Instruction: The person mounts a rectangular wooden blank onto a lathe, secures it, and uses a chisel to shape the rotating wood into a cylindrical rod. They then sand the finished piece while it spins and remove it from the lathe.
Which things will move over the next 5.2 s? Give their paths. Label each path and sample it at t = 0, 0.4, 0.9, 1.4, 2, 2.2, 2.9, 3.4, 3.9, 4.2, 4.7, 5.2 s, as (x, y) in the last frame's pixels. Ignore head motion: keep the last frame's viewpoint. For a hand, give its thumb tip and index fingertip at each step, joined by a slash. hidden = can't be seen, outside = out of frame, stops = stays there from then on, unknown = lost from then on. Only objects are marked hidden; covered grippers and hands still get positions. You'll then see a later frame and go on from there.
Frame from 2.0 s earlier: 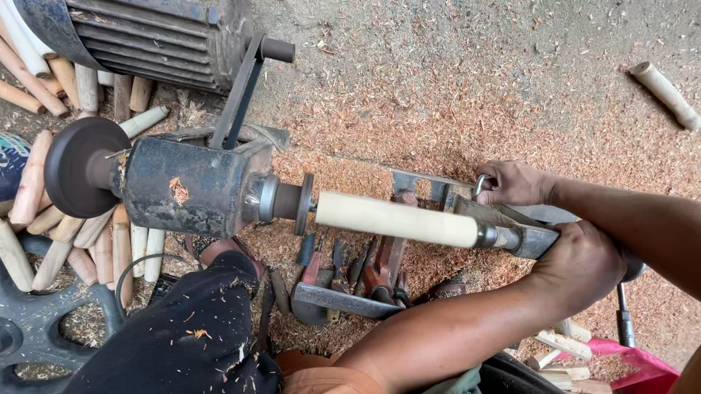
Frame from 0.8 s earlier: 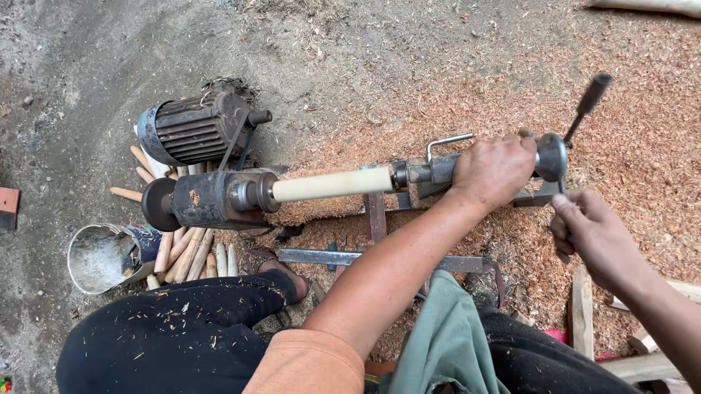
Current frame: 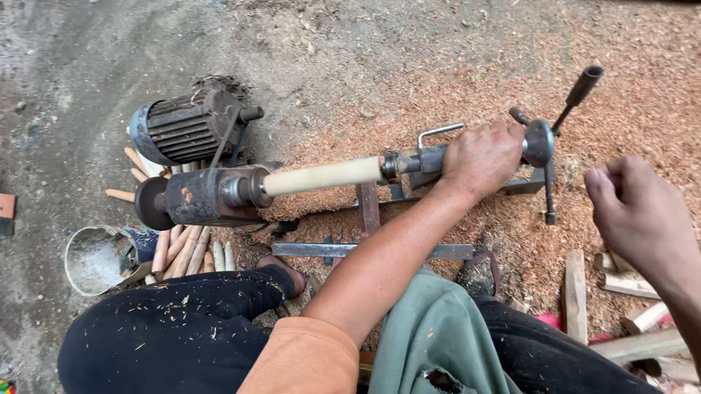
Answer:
spoked tailstock handwheel: (538, 143) (541, 146) (541, 149) (537, 138) (540, 127) (569, 139) (550, 123) (543, 133) (530, 128) (532, 137) (533, 144) (532, 149)
left hand: (503, 143)/(500, 140) (505, 147)/(503, 144) (506, 144)/(504, 140) (504, 140)/(504, 136) (508, 140)/(503, 131) (534, 148)/(534, 144) (514, 142)/(506, 139) (500, 143)/(502, 136) (491, 139)/(488, 130) (497, 139)/(496, 129) (501, 145)/(501, 138) (502, 145)/(500, 139)
right hand: (569, 186)/(581, 195) (573, 163)/(594, 140) (492, 165)/(490, 183) (522, 74)/(551, 63) (557, 174)/(565, 163) (522, 101)/(529, 94) (546, 171)/(543, 174) (518, 43)/(528, 46) (525, 158)/(511, 175) (565, 139)/(572, 138) (472, 94)/(481, 105) (557, 182)/(548, 178)

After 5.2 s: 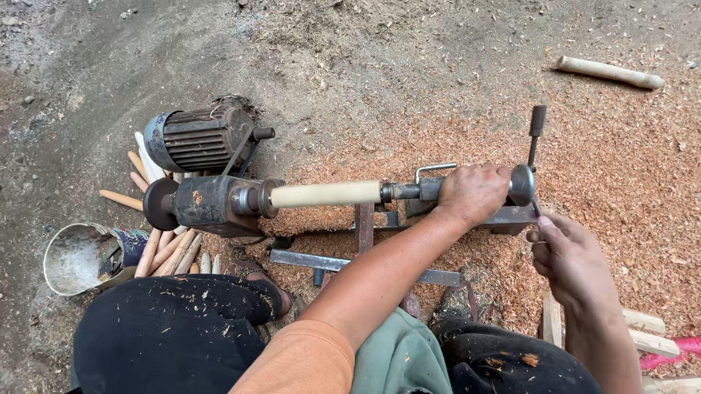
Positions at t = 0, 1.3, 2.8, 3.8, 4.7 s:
spoked tailstock handwheel: (522, 185) (530, 177) (572, 167) stops
metal tool rest bar: (342, 265) (342, 265) (389, 196) (386, 197) (396, 210)
dark bent clamp handle: hidden hidden (398, 215) (399, 226) (413, 251)
left hand: (496, 181)/(494, 176) (503, 182)/(500, 170) (392, 207)/(382, 216) (390, 208)/(384, 212) (371, 216)/(354, 200)
right hand: (542, 218)/(534, 215) (539, 193)/(527, 221) (391, 237)/(412, 237) (390, 235)/(413, 234) (402, 244)/(420, 244)

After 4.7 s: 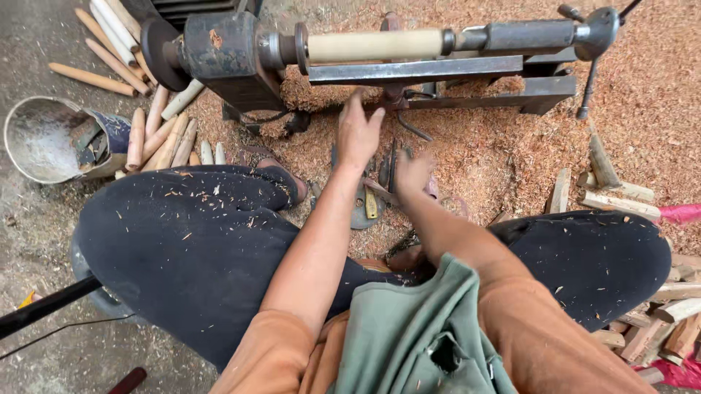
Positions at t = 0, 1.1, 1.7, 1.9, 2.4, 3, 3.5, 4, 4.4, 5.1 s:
flat chisel with yellow handle: (370, 197) (413, 151) (419, 146) (412, 143) (380, 143) (356, 147) (346, 150) (377, 148) (405, 145) (421, 149)
left hand: (382, 109)/(360, 92) (409, 125)/(424, 141) (417, 112)/(432, 129) (409, 111)/(424, 128) (373, 111)/(390, 125) (346, 117)/(364, 131) (336, 118)/(353, 132) (372, 115)/(388, 130) (409, 118)/(419, 129) (420, 115)/(432, 133)
right hand: (401, 151)/(419, 150) (420, 148)/(407, 169) (425, 133)/(417, 142) (419, 133)/(410, 139) (381, 131)/(373, 137) (354, 136)/(345, 144) (342, 137)/(330, 154) (378, 134)/(365, 147) (414, 133)/(402, 139) (431, 135)/(414, 147)

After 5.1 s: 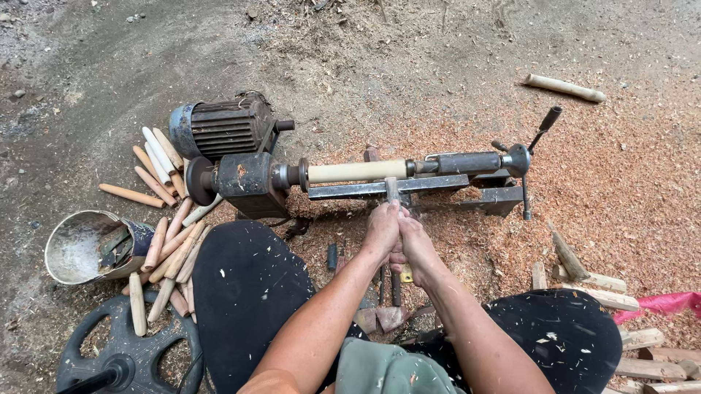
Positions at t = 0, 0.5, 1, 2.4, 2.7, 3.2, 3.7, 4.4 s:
flat chisel with yellow handle: (399, 229) (392, 229) (384, 228) (402, 228) (406, 227) (406, 226) (400, 225) (416, 226)
left hand: (392, 201)/(404, 214) (385, 201)/(398, 212) (381, 202)/(390, 209) (395, 199)/(407, 212) (400, 197)/(413, 212) (403, 203)/(412, 210) (393, 197)/(406, 211) (406, 200)/(418, 209)
right hand: (401, 215)/(389, 224) (390, 216)/(380, 223) (386, 215)/(378, 224) (403, 216)/(393, 226) (409, 213)/(397, 222) (410, 215)/(399, 223) (400, 212)/(391, 223) (415, 213)/(407, 222)

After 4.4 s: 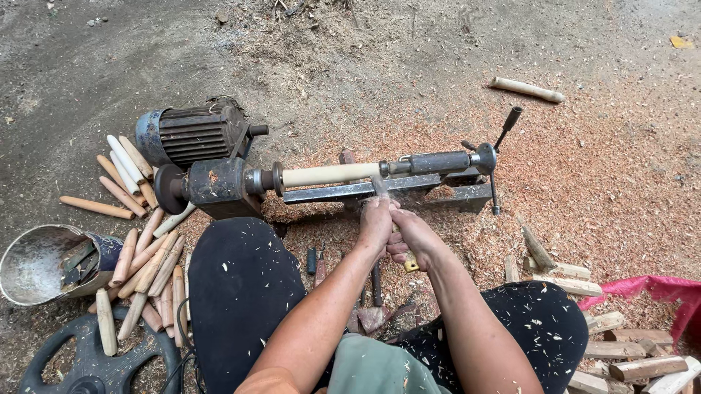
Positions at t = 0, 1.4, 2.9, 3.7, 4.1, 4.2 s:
flat chisel with yellow handle: (393, 222) (349, 228) (307, 233) (296, 230) (308, 232) (310, 231)
left hand: (382, 197)/(395, 206) (346, 204)/(357, 214) (306, 206)/(317, 212) (297, 204)/(309, 216) (311, 203)/(320, 210) (314, 203)/(323, 210)
right hand: (391, 208)/(383, 218) (348, 217)/(337, 224) (304, 215)/(294, 223) (294, 217)/(284, 224) (306, 215)/(297, 220) (309, 214)/(300, 220)

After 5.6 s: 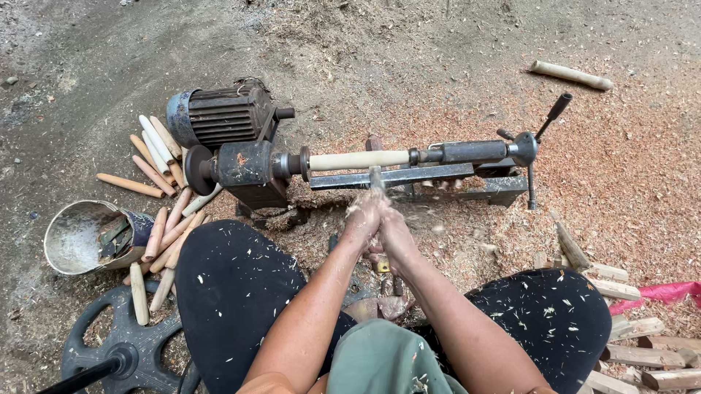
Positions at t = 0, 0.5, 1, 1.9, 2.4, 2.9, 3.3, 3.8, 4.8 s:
flat chisel with yellow handle: (379, 219) (389, 219) (409, 221) (414, 220) (405, 222) (388, 224) (374, 223) (362, 224) (335, 228)
left hand: (377, 193)/(387, 206) (388, 188)/(396, 208) (402, 191)/(412, 205) (406, 188)/(418, 203) (399, 192)/(409, 205) (384, 195)/(393, 208) (371, 192)/(381, 207) (360, 194)/(370, 209) (335, 198)/(346, 212)
right hand: (383, 206)/(373, 209) (394, 207)/(381, 219) (408, 207)/(398, 215) (412, 201)/(405, 216) (402, 208)/(395, 221) (388, 210)/(380, 224) (374, 207)/(365, 223) (362, 210)/(353, 224) (332, 210)/(320, 231)

